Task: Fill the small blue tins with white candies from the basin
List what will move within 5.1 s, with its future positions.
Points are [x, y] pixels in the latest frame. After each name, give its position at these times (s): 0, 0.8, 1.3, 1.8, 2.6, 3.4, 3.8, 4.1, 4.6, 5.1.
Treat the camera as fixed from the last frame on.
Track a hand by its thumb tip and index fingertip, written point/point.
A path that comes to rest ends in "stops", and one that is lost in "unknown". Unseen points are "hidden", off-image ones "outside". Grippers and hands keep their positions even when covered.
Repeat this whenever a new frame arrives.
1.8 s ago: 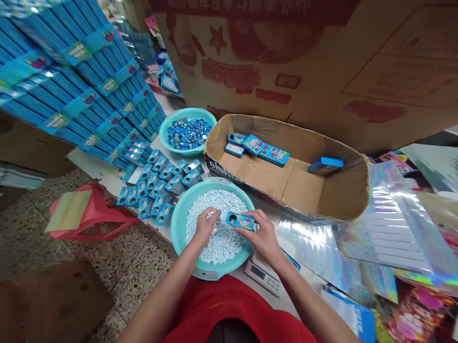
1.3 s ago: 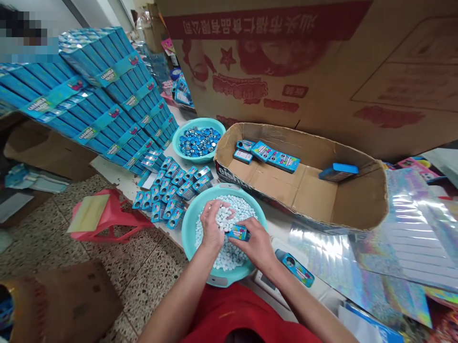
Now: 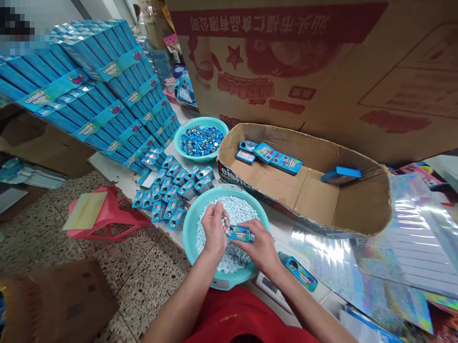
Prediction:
small blue candy tin: [240, 233] [293, 243] [357, 263] [346, 270] [276, 248] [265, 246] [277, 246] [300, 266] [298, 274] [298, 274]
small blue candy tin: [299, 272] [299, 272] [299, 272] [298, 270] [293, 231] stops
left hand: [221, 202]/[222, 215] [266, 231]/[266, 219] [251, 231]/[255, 223] [292, 273]/[302, 269] [242, 217]/[258, 218] [239, 217]/[245, 221] [246, 216]/[249, 220] [237, 220]/[238, 219] [233, 222]/[235, 221] [237, 221]/[237, 220]
right hand: [232, 240]/[236, 228] [287, 251]/[292, 237] [353, 267]/[358, 257] [347, 271]/[353, 264] [272, 259]/[274, 245] [263, 255]/[269, 245] [278, 257]/[279, 242] [294, 275]/[299, 263] [323, 294]/[318, 268] [329, 300]/[319, 272]

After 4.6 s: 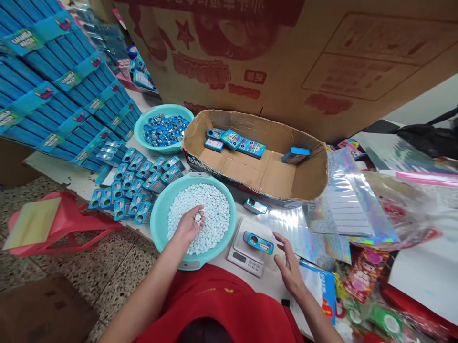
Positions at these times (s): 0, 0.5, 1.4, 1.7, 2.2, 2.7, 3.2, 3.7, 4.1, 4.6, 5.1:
small blue candy tin: [258, 242] [258, 242] [219, 224] [215, 222] [214, 218] [208, 222] [136, 246] [139, 225] stops
small blue candy tin: [255, 206] [255, 206] [255, 206] [255, 206] [255, 206] [255, 206] [255, 206] [253, 207] [262, 241] [259, 244] [259, 244]
left hand: [200, 207]/[202, 206] [202, 206]/[203, 204] [192, 192]/[200, 209] [185, 191]/[194, 208] [191, 191]/[193, 196] [191, 240]/[208, 209] [131, 247]/[128, 238] [145, 229]/[131, 222] [175, 230]/[173, 221] [215, 222]/[211, 222] [193, 207]/[193, 211]
right hand: [276, 253]/[274, 234] [279, 257]/[274, 237] [218, 230]/[223, 222] [214, 229]/[220, 221] [215, 224]/[220, 217] [204, 226]/[207, 217] [223, 220]/[232, 203] [251, 209]/[259, 204] [264, 247]/[269, 239] [287, 260]/[291, 242] [259, 251]/[264, 240]

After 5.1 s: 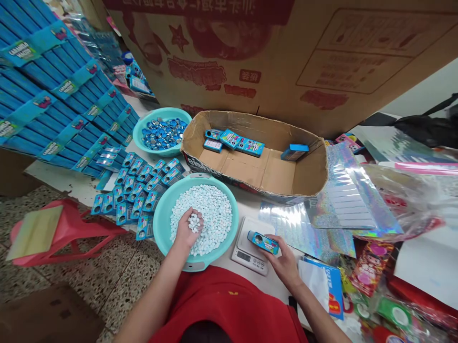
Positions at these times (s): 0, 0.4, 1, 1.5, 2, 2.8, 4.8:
small blue candy tin: [263, 242] [230, 228] [228, 226] [265, 242] [266, 242] [266, 242] [94, 208]
left hand: [195, 209]/[196, 212] [194, 199]/[194, 207] [194, 194]/[196, 203] [187, 219]/[185, 211] [173, 252]/[168, 252] [177, 242]/[169, 230] [83, 207]/[84, 207]
right hand: [263, 249]/[267, 238] [230, 235]/[234, 226] [226, 232]/[230, 222] [264, 250]/[269, 237] [241, 206]/[242, 201] [275, 257]/[269, 223] [246, 168]/[249, 165]

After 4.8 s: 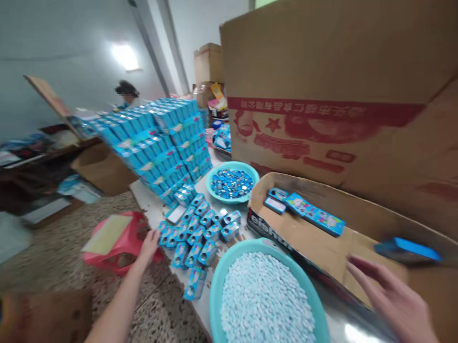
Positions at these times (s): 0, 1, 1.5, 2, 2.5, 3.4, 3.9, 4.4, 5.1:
small blue candy tin: [298, 204] [327, 245] [346, 326] outside [295, 326] [291, 314] [289, 313] [324, 333] [294, 321]
left hand: [159, 231]/[159, 230] [271, 271]/[265, 263] [278, 302]/[275, 303] unknown
right hand: [347, 261]/[347, 256] [327, 257]/[315, 237] outside/[356, 325] outside/[322, 327] [292, 339]/[297, 311] [286, 323]/[294, 300] [286, 320]/[294, 299] [318, 335]/[322, 316] [293, 326]/[294, 312]

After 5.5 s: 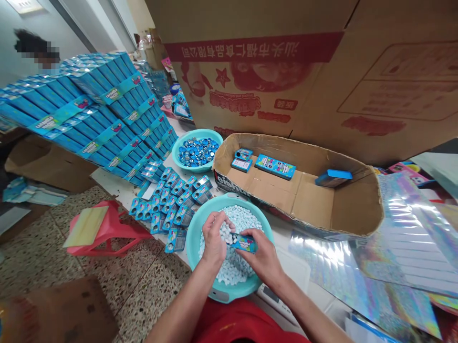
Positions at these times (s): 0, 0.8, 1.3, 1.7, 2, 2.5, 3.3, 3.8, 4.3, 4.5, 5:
small blue candy tin: [243, 243] [242, 242] [261, 250] [279, 255] [299, 262] [301, 270] [299, 270] [268, 257] [251, 252] [283, 270] [297, 276]
left hand: [224, 211]/[225, 221] [226, 213]/[228, 224] [225, 216]/[226, 222] [275, 265]/[273, 234] [251, 249]/[253, 230] [234, 248]/[234, 240] [229, 245]/[227, 243] [237, 221]/[239, 236] [231, 218]/[238, 227] [222, 219]/[224, 223] [230, 234]/[227, 238]
right hand: [239, 246]/[240, 237] [238, 249]/[241, 239] [258, 258]/[265, 243] [274, 259]/[282, 247] [296, 266]/[304, 253] [314, 285]/[319, 271] [320, 292]/[322, 279] [272, 268]/[273, 255] [252, 260]/[253, 247] [283, 278]/[286, 265] [305, 291]/[309, 274]

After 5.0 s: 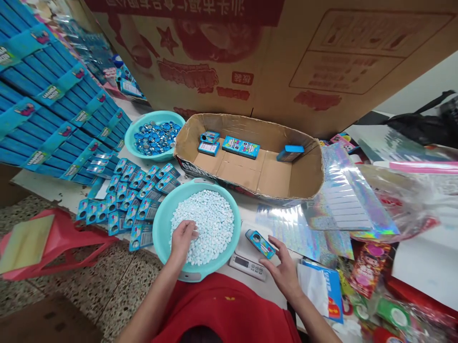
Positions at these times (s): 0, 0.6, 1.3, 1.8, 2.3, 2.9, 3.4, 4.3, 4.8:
small blue candy tin: [260, 244] [260, 243] [260, 243] [260, 243] [260, 243] [260, 243] [237, 237] [133, 163] [147, 171]
small blue candy tin: [210, 137] [210, 137] [210, 137] [210, 137] [210, 137] [210, 137] [210, 137] [210, 137] [207, 147]
left hand: [196, 221]/[195, 225] [194, 223]/[193, 227] [193, 227]/[194, 228] [251, 235]/[258, 240] [251, 228]/[260, 230] [220, 229]/[224, 230] [227, 249]/[229, 225] [135, 167]/[138, 158] [138, 171]/[146, 166]
right hand: [266, 255]/[269, 241] [287, 251]/[280, 246] [283, 251]/[276, 245] [287, 252]/[280, 247] [285, 250]/[279, 245] [270, 259]/[275, 242] [235, 247]/[236, 228] [228, 155]/[231, 152] [206, 148]/[205, 139]

